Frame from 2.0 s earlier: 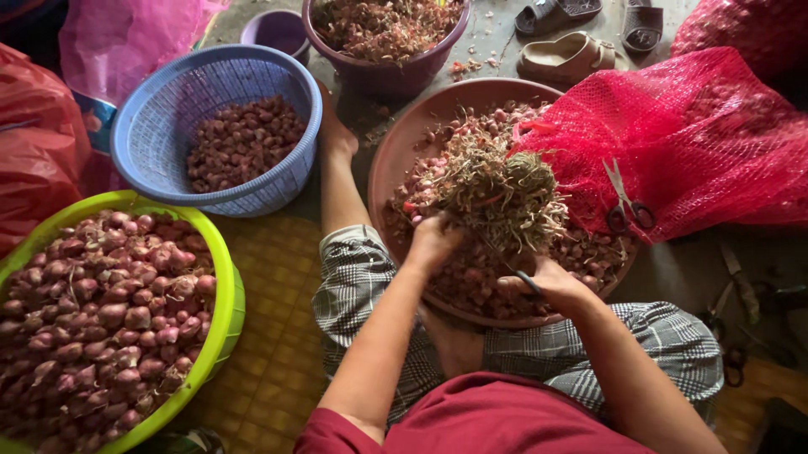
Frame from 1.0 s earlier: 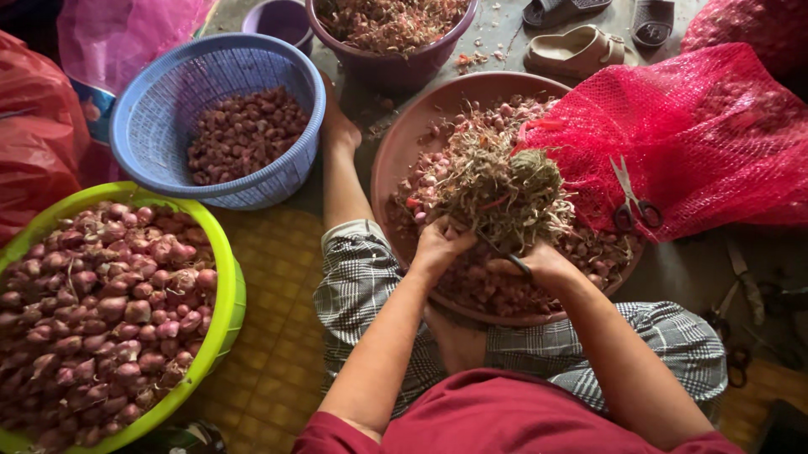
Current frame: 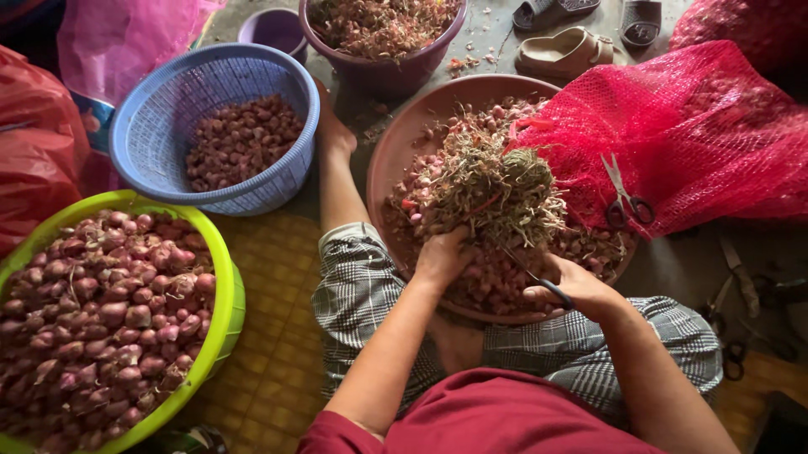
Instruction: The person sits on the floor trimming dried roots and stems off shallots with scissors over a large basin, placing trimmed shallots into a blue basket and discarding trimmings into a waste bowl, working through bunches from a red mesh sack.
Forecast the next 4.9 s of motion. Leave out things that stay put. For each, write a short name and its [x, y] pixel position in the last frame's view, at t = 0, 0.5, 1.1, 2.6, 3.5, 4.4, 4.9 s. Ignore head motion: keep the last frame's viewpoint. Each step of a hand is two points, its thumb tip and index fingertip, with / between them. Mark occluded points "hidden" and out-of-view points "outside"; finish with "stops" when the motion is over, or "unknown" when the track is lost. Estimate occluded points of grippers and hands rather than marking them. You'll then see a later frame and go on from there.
black-handled scissors: [537, 280] [507, 273] [506, 273] [648, 356] [626, 313] [603, 220] [596, 222]
bunch of shallots with dried stems: [499, 198] [495, 197] [491, 201] [554, 208] stops
left hand: [473, 251]/[467, 237] [454, 240]/[449, 232] [460, 252]/[454, 244] [560, 352]/[553, 341] [451, 403]/[439, 395] [407, 344]/[405, 329] [395, 297]/[391, 285]
right hand: [527, 293]/[522, 261] [491, 286]/[494, 272] [489, 282]/[489, 265] [627, 363]/[620, 322] [605, 334]/[640, 296] [579, 230]/[605, 203] [577, 237]/[600, 206]

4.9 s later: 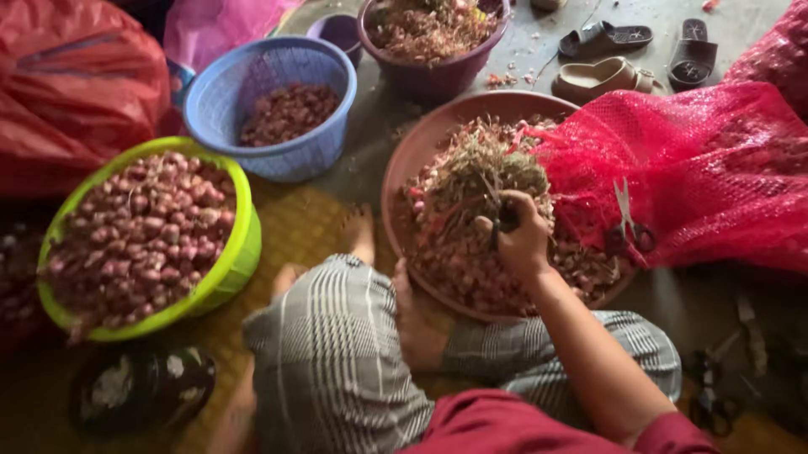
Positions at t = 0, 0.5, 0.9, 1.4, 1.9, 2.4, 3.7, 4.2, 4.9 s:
black-handled scissors: [497, 208] [489, 241] [496, 248] [508, 228] [519, 255] [523, 286] [501, 293] [493, 290] [480, 286]
bunch of shallots with dried stems: [490, 183] [490, 183] [490, 183] [490, 183] [490, 182] [490, 197] [488, 203] [482, 202] [475, 206]
left hand: [321, 245]/[322, 236] [405, 225]/[409, 215] [448, 250]/[452, 224] [461, 249]/[467, 232] [481, 227]/[485, 221] [460, 229]/[460, 219] [455, 236]/[460, 237] [455, 238]/[457, 234] [447, 247]/[451, 249]
right hand: [478, 219]/[503, 194] [462, 256]/[493, 225] [463, 241]/[491, 213] [480, 228]/[506, 207] [494, 253]/[513, 235] [499, 292]/[516, 284] [481, 301]/[493, 289] [473, 298]/[484, 273] [461, 293]/[474, 282]

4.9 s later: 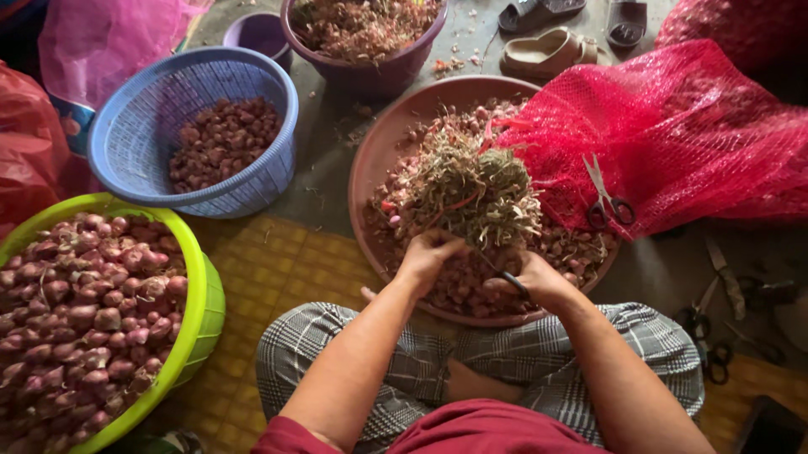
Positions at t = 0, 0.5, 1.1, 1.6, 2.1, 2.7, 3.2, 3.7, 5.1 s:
black-handled scissors: [504, 274] [520, 276] [503, 281] [517, 267] [512, 269] [522, 273] [503, 288] [522, 292] [530, 224]
left hand: [457, 240]/[459, 240] [463, 260]/[457, 247] [464, 260]/[453, 256] [464, 236]/[456, 221] [473, 241]/[463, 240] [448, 256]/[445, 251] [462, 268]/[449, 261] [454, 273]/[443, 265] [481, 243]/[474, 241]
right hand: [488, 285]/[493, 270] [507, 289]/[501, 253] [489, 296]/[495, 279] [502, 278]/[501, 250] [497, 280]/[502, 256] [506, 284]/[507, 250] [493, 304]/[491, 276] [507, 306]/[502, 271] [505, 247]/[521, 213]

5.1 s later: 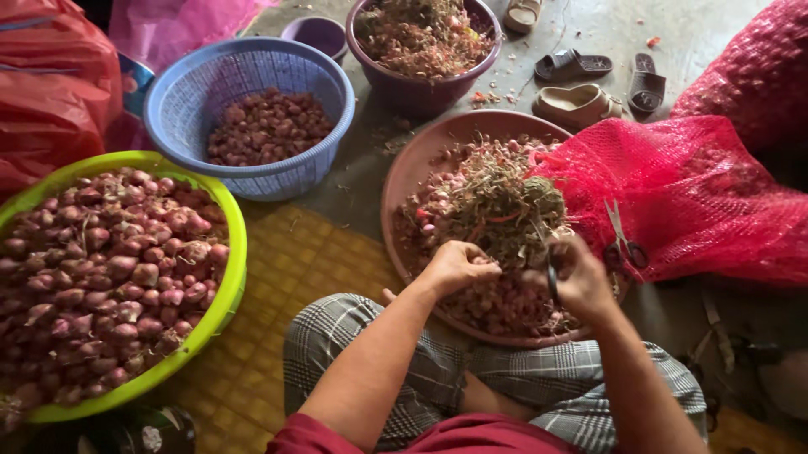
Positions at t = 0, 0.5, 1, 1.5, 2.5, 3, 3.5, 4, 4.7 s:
black-handled scissors: [550, 259] [522, 199] [519, 188] hidden hidden [513, 245] hidden hidden hidden
bunch of shallots with dried stems: [502, 212] [500, 217] [497, 212] [500, 225] [509, 211] [472, 270] [478, 258] [516, 210] [479, 195]
left hand: [498, 270]/[490, 267] [467, 230]/[463, 229] [448, 212]/[439, 218] [467, 220]/[457, 228] [439, 196]/[445, 201] [461, 213]/[457, 219] [450, 205]/[444, 212] [435, 187]/[435, 191] [456, 198]/[448, 205]
right hand: [525, 277]/[542, 247] [519, 206]/[523, 164] [505, 198]/[514, 160] [533, 195]/[545, 169] [531, 207]/[536, 187] [498, 234]/[523, 207] [495, 248]/[501, 213] [532, 183]/[533, 165] [497, 211]/[517, 181]

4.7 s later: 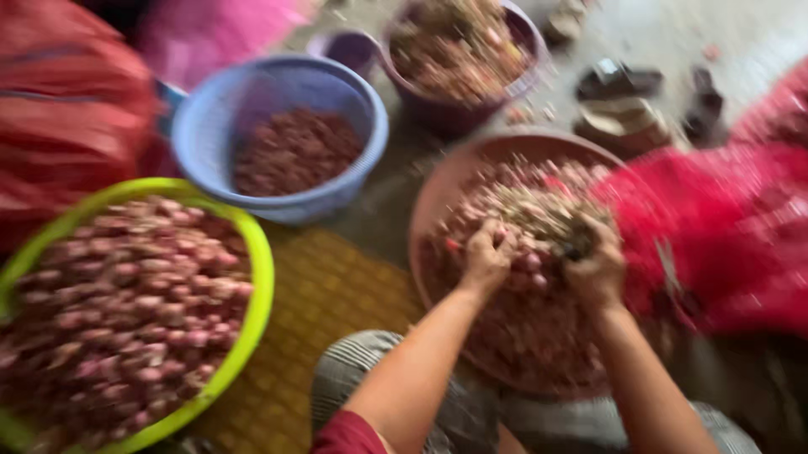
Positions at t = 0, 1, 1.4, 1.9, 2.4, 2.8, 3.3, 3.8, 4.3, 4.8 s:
black-handled scissors: hidden [570, 341] [546, 328] [570, 325] [552, 318] [571, 333] [551, 316] [574, 328] [560, 334] [583, 325]
bunch of shallots with dried stems: [540, 227] [549, 251] stops
left hand: [516, 229]/[506, 236] [511, 288]/[502, 276] [516, 299]/[503, 294] [524, 266]/[519, 252] [517, 281]/[511, 278] [514, 287]/[505, 271] [516, 286]/[510, 275] [512, 287]/[498, 282] [524, 308]/[516, 297] [524, 288]/[519, 277]
right hand: [559, 246]/[584, 215] [560, 358]/[564, 340] [533, 338]/[544, 328] [557, 337]/[560, 325] [539, 327]/[548, 316] [561, 350]/[561, 331] [537, 328]/[545, 318] [564, 347]/[562, 324] [552, 350]/[549, 331] [564, 337]/[569, 321]

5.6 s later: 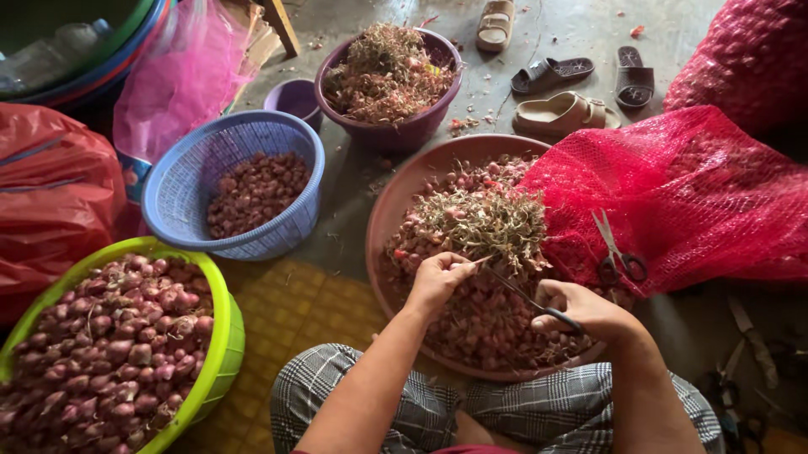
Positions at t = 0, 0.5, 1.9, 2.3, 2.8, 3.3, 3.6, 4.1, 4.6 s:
black-handled scissors: [543, 309] [533, 290] [503, 282] [505, 293] [519, 313] [505, 315] [497, 313] [495, 308] [503, 307]
left hand: [472, 268]/[472, 267] [489, 284]/[487, 285] [469, 260]/[469, 261] [472, 266]/[470, 265] [441, 258]/[440, 258] [458, 283]/[447, 277] [460, 287]/[457, 278] [462, 287]/[462, 282] [376, 210]/[367, 202]
right hand: [532, 327]/[537, 313] [514, 301]/[517, 270] [487, 293]/[501, 283] [489, 306]/[503, 294] [506, 328]/[519, 313] [489, 329]/[495, 302] [484, 328]/[496, 307] [482, 324]/[497, 309] [483, 318]/[492, 289]

